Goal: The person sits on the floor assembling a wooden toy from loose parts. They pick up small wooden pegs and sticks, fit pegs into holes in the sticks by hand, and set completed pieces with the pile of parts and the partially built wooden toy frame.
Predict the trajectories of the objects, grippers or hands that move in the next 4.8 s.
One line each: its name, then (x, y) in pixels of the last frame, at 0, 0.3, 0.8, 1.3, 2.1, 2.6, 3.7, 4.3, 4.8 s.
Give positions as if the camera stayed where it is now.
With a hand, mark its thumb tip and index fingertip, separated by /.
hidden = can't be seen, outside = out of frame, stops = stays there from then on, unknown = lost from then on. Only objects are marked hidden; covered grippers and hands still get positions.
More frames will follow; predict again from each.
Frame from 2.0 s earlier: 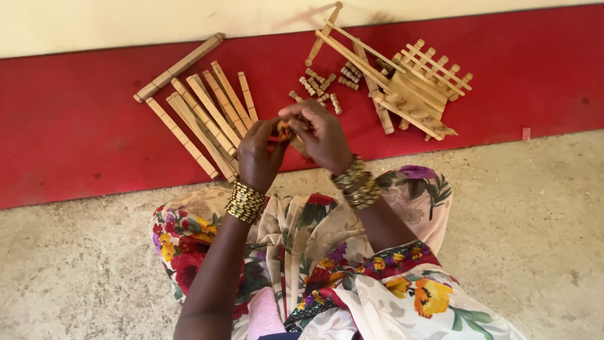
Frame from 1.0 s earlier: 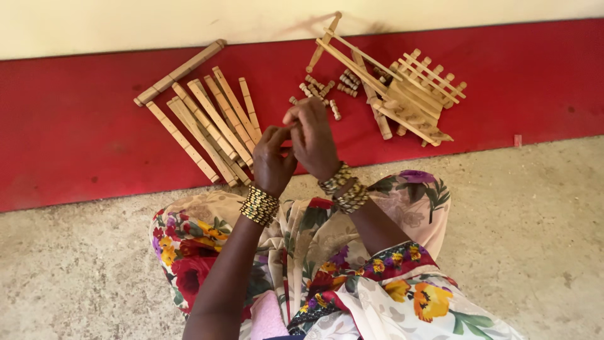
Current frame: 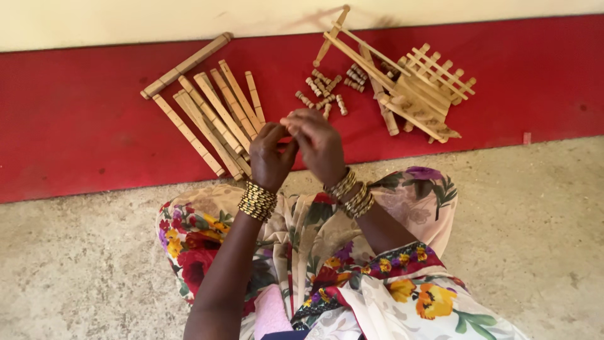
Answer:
small orange patterned rag: (301, 130) (300, 135) (308, 134) (315, 133) hidden hidden hidden hidden hidden
left hand: (296, 133)/(295, 127) (281, 123)/(277, 113) (271, 125)/(269, 115) (269, 126)/(264, 115) (279, 128)/(277, 115) (269, 127)/(265, 116) (276, 125)/(272, 112) stops
right hand: (294, 127)/(288, 120) (299, 131)/(291, 124) (286, 140)/(287, 122) (317, 128)/(310, 124) (285, 134)/(285, 119) (295, 140)/(298, 125) (292, 135)/(289, 117) (309, 135)/(306, 129) (288, 140)/(284, 121)

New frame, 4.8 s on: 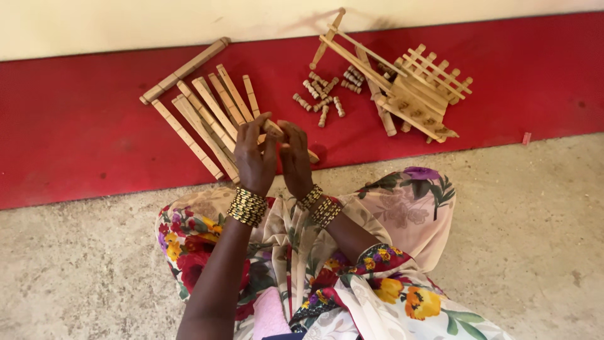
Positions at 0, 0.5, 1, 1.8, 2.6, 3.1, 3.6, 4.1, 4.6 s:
left hand: (270, 129)/(267, 115) (268, 129)/(261, 124) (266, 132)/(262, 116) (266, 128)/(261, 113) (282, 139)/(275, 124) (273, 135)/(267, 122) (276, 137)/(265, 129) (274, 135)/(263, 129) (282, 132)/(272, 119)
right hand: (286, 142)/(282, 124) (304, 141)/(301, 134) (274, 155)/(275, 122) (275, 150)/(276, 120) (288, 145)/(282, 124) (307, 141)/(301, 139) (288, 141)/(279, 123) (317, 137)/(309, 140) (305, 134)/(290, 119)

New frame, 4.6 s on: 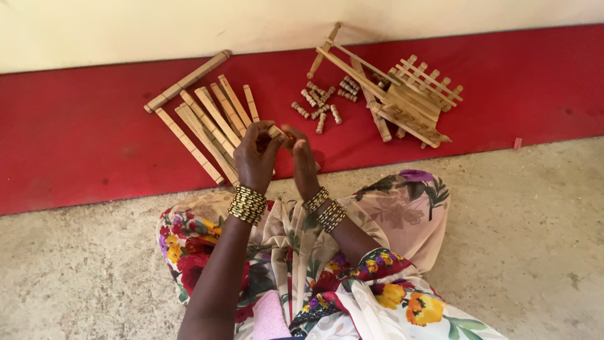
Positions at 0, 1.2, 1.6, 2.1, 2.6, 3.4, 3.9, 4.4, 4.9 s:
grooved square wooden stick: (288, 143) (281, 149) (280, 149) (288, 152) (293, 148) (313, 142) (305, 138) stops
small orange patterned rag: (288, 138) (296, 152) (299, 156) (296, 147) (293, 136) (290, 133) (292, 113) (296, 123) (294, 113)
left hand: (281, 137)/(271, 125) (263, 139)/(261, 125) (259, 136)/(254, 126) (276, 147)/(278, 128) (285, 144)/(283, 122) (281, 134)/(283, 120) (290, 115)/(291, 107) (295, 124)/(296, 115) (294, 116)/(293, 105)
right hand: (303, 140)/(288, 126) (287, 154)/(290, 144) (294, 158)/(294, 147) (299, 146)/(290, 142) (306, 136)/(300, 116) (284, 151)/(296, 110) (314, 104)/(306, 88) (316, 110)/(305, 99) (309, 110)/(301, 97)

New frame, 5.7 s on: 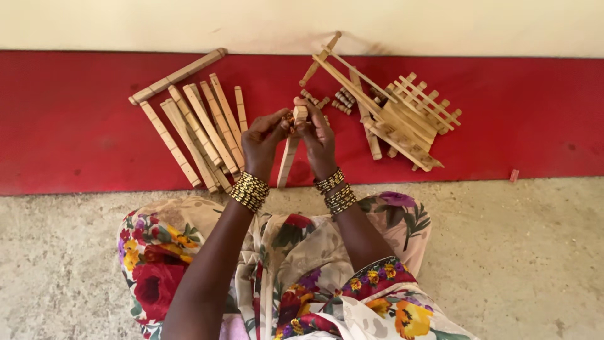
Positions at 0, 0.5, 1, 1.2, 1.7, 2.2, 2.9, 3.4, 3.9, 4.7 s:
grooved square wooden stick: (291, 149) (296, 145) (299, 145) (300, 144) (299, 145) (296, 147) (305, 153) (298, 153) (302, 146) (306, 142)
small orange patterned rag: (287, 118) (286, 145) (285, 151) (285, 153) (291, 129) (295, 134) (299, 140) (295, 122) (289, 151) (293, 153)
left hand: (286, 124)/(285, 108) (282, 147)/(285, 138) (291, 139)/(289, 124) (285, 154)/(282, 146) (288, 132)/(287, 121) (279, 172)/(278, 169) (298, 149)/(296, 142) (296, 128)/(293, 111) (287, 153)/(285, 151) (291, 155)/(291, 150)
right hand: (299, 121)/(301, 99) (308, 121)/(307, 100) (312, 122)/(313, 100) (314, 121)/(314, 101) (308, 123)/(308, 101) (311, 123)/(310, 103) (303, 128)/(312, 108) (305, 133)/(312, 110) (318, 125)/(323, 107) (324, 122)/(325, 105)

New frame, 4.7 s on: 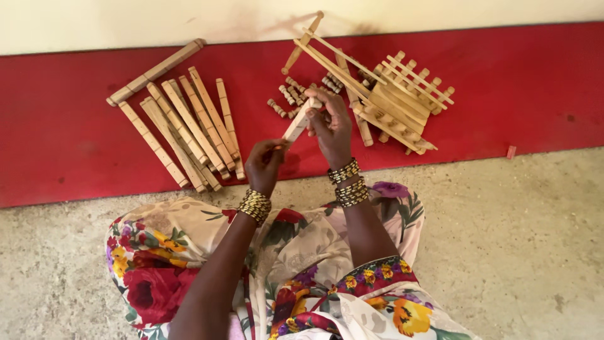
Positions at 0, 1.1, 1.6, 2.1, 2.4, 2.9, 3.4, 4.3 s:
grooved square wooden stick: (293, 133) (281, 142) (282, 143) (287, 134) (286, 139) (285, 137) (289, 133) (281, 142)
small orange patterned rag: (282, 144) hidden (285, 110) (289, 146) (296, 106) (281, 129) (288, 146) (280, 115)
left hand: (280, 147)/(280, 141) (263, 161)/(266, 171) (283, 117)/(282, 108) (285, 148)/(281, 141) (288, 105)/(287, 98) (278, 130)/(273, 122) (285, 147)/(284, 139) (272, 122)/(262, 103)
right hand: (310, 110)/(310, 93) (298, 118)/(292, 104) (298, 122)/(296, 100) (302, 119)/(300, 98) (301, 124)/(299, 97) (296, 122)/(296, 99) (305, 117)/(305, 94) (295, 123)/(292, 98)

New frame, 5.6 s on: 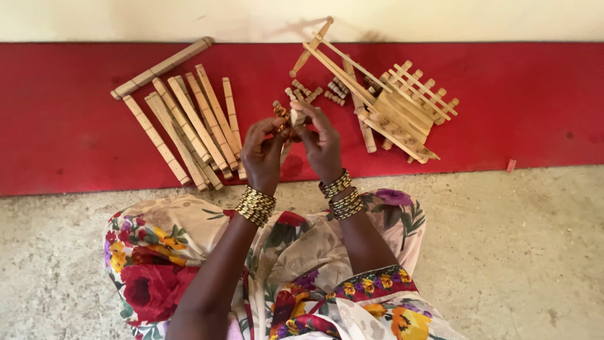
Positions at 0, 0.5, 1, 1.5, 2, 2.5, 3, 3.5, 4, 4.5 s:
small orange patterned rag: (282, 121) (279, 135) (283, 126) (288, 117) (291, 118) (293, 119) (296, 119) (289, 120) (283, 121) (284, 106)
left hand: (283, 132)/(281, 120) (276, 130)/(274, 120) (295, 132)/(288, 117) (285, 124)/(284, 112) (275, 146)/(275, 137) (292, 131)/(292, 117) (291, 132)/(286, 118) (280, 146)/(281, 140) (283, 125)/(282, 114) (271, 110)/(268, 95)
right hand: (301, 127)/(298, 102) (294, 128)/(295, 105) (307, 124)/(307, 99) (302, 124)/(305, 102) (304, 123)/(307, 99) (301, 125)/(303, 106) (308, 125)/(311, 99) (301, 127)/(305, 102) (298, 129)/(300, 103) (300, 130)/(299, 111)

